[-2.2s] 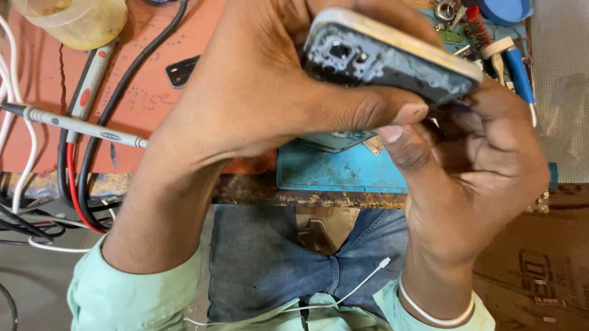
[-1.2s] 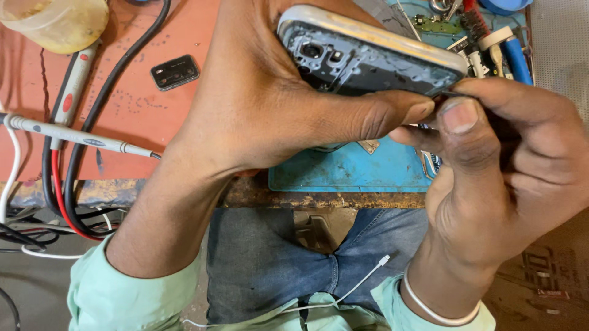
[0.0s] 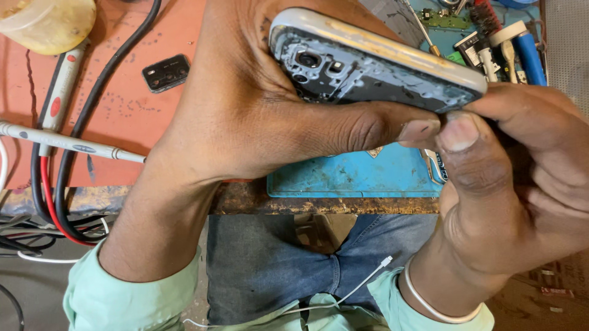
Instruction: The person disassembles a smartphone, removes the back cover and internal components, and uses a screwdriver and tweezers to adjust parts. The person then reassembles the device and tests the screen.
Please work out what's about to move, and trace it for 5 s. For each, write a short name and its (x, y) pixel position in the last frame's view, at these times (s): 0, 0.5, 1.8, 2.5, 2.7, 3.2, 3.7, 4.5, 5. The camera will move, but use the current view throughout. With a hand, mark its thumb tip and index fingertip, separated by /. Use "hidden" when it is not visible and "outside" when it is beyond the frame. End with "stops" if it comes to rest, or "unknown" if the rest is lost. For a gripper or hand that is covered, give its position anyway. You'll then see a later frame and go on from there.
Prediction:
smartphone: (375, 63) (373, 64) (319, 101) (278, 58) (298, 50) (313, 95) (349, 141) (351, 156) (349, 159)
small blue SIM tray: hidden hidden (259, 114) (169, 26) (212, 39) (320, 71) (426, 102) (428, 126) (428, 132)
left hand: (388, 144)/(397, 99) (395, 139)/(402, 96) (279, 98)/(369, 88) (187, 34)/(267, 4) (181, 10)/(267, 2) (303, 97)/(299, 56) (334, 157)/(318, 89) (336, 177)/(296, 72) (333, 179)/(296, 75)
right hand: (460, 114)/(471, 107) (468, 117)/(482, 101) (316, 180)/(338, 149) (439, 133)/(450, 122) (423, 138)/(431, 129) (422, 143)/(426, 132) (433, 120)/(443, 98) (425, 147)/(447, 125) (429, 149)/(446, 127)

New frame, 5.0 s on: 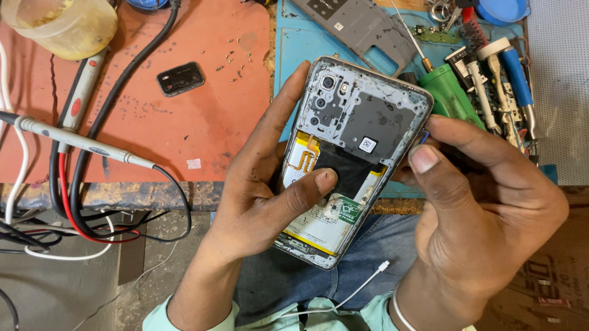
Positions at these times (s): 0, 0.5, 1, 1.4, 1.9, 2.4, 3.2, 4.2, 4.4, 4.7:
smartphone: (348, 161) (344, 171) (345, 173) (346, 174) (321, 136) (278, 104) (287, 86) (359, 97) (372, 99) (400, 113)
small blue SIM tray: (422, 138) (417, 149) hidden hidden hidden hidden hidden hidden hidden hidden
left hand: (332, 180)/(299, 81) (326, 182)/(302, 84) (330, 184)/(311, 85) (331, 185)/(311, 86) (311, 126)/(311, 70) (227, 67)/(283, 42) (326, 71)/(226, 2) (370, 107)/outside (395, 133)/outside (409, 186)/outside
right hand: (423, 154)/(439, 134) (435, 152)/(437, 134) (428, 154)/(437, 135) (430, 152)/(436, 135) (399, 124)/(406, 111) (321, 201)/(329, 177) (363, 193)/(374, 167) (390, 140)/(485, 78) (404, 127)/(502, 65) (500, 124)/(538, 86)

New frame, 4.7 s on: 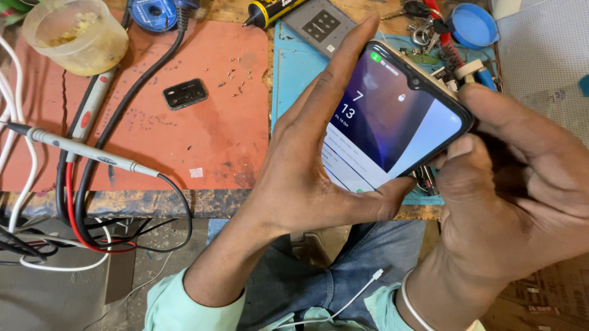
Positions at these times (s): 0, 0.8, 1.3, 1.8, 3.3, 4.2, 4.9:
smartphone: (387, 124) (367, 184) (378, 236) (382, 241) (340, 94) (293, 103) (262, 107)
silver phone mid-frame: hidden hidden hidden hidden hidden (331, 110) (272, 115)
left hand: (397, 188)/(357, 27) (324, 244)/(400, 70) (329, 271)/(459, 150) (378, 241)/(489, 234) (378, 112)/outside (311, 63)/(263, 7) (199, 58)/(267, 37)
right hand: (470, 133)/(498, 101) (420, 207)/(431, 123) (460, 209)/(449, 190) (456, 253)/(425, 193) (359, 149)/(375, 107) (335, 202)/(344, 156) (294, 189)/(317, 168)

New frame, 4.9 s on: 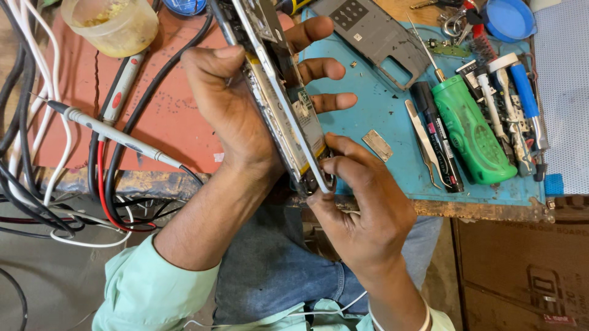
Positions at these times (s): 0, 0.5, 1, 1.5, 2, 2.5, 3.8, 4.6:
smartphone: (281, 97) (288, 102) (293, 93) (310, 96) (338, 102) (353, 139) (308, 140) (318, 154)
silver phone mid-frame: (291, 106) (288, 98) (293, 89) (318, 96) (357, 93) (364, 135) (308, 135) (320, 145)
left hand: (222, 47)/(289, 27) (242, 36)/(314, 51) (230, 32)/(306, 8) (266, 22)/(312, 39) (293, 8)/(326, 32) (307, 46)/(352, 67) (238, 116)/(250, 56) (265, 115)/(277, 64)
right hand: (308, 180)/(333, 161) (321, 172)/(331, 153) (345, 175)/(360, 143) (360, 182)/(377, 154) (376, 183)/(391, 149) (350, 190)/(389, 173) (307, 200)/(359, 130) (363, 133)/(362, 124)

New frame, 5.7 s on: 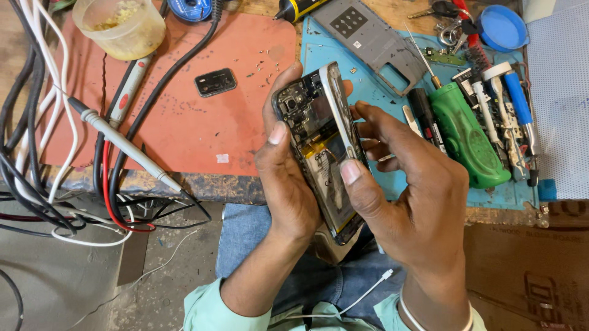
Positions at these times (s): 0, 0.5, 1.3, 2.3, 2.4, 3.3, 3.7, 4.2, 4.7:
smartphone: (318, 161) (322, 152) (338, 166) (340, 166) (341, 165) (336, 168) (335, 167) (331, 165) (338, 170)
silver phone mid-frame: (344, 133) (350, 131) (354, 119) (360, 119) (362, 118) (377, 119) (389, 123) (386, 136) (415, 147)
left hand: (277, 124)/(294, 71) (333, 165)/(290, 65) (320, 146)/(309, 80) (321, 149)/(314, 85) (322, 152)/(316, 87) (306, 141)/(306, 80) (299, 141)/(302, 79) (282, 149)/(297, 87) (281, 146)/(305, 97)
right hand: (344, 160)/(366, 101) (353, 162)/(366, 113) (357, 160)/(357, 144) (359, 167)/(356, 145) (357, 165)/(356, 145) (385, 136)/(389, 108) (398, 133)/(410, 97) (376, 180)/(381, 105) (436, 175)/(403, 150)

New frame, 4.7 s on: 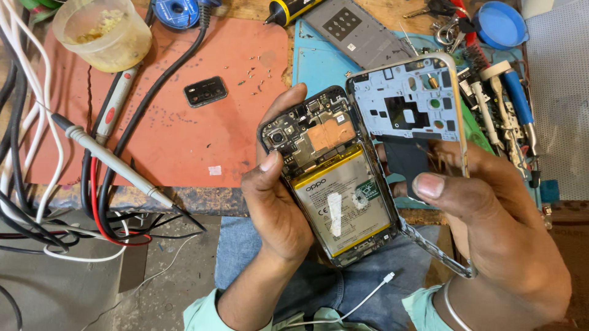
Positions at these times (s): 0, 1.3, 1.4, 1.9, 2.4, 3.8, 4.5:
smartphone: (331, 177) (337, 198) (340, 200) (348, 207) (350, 207) (314, 286) (288, 271)
silver phone mid-frame: (410, 152) (369, 102) stops
small blue SIM tray: hidden hidden hidden hidden (406, 168) (355, 263) (330, 231)
left hand: (271, 155)/(296, 101) (288, 151)/(332, 115) (312, 164)/(340, 116) (339, 175)/(357, 124) (344, 179)/(359, 130) (335, 281)/(342, 263) (311, 248)/(311, 236)
right hand: (431, 179)/(398, 153) (436, 103)/(465, 78) (434, 129)/(452, 107) (414, 166)/(417, 143) (415, 175)/(429, 146) (359, 279)/(387, 222) (335, 245)/(363, 165)

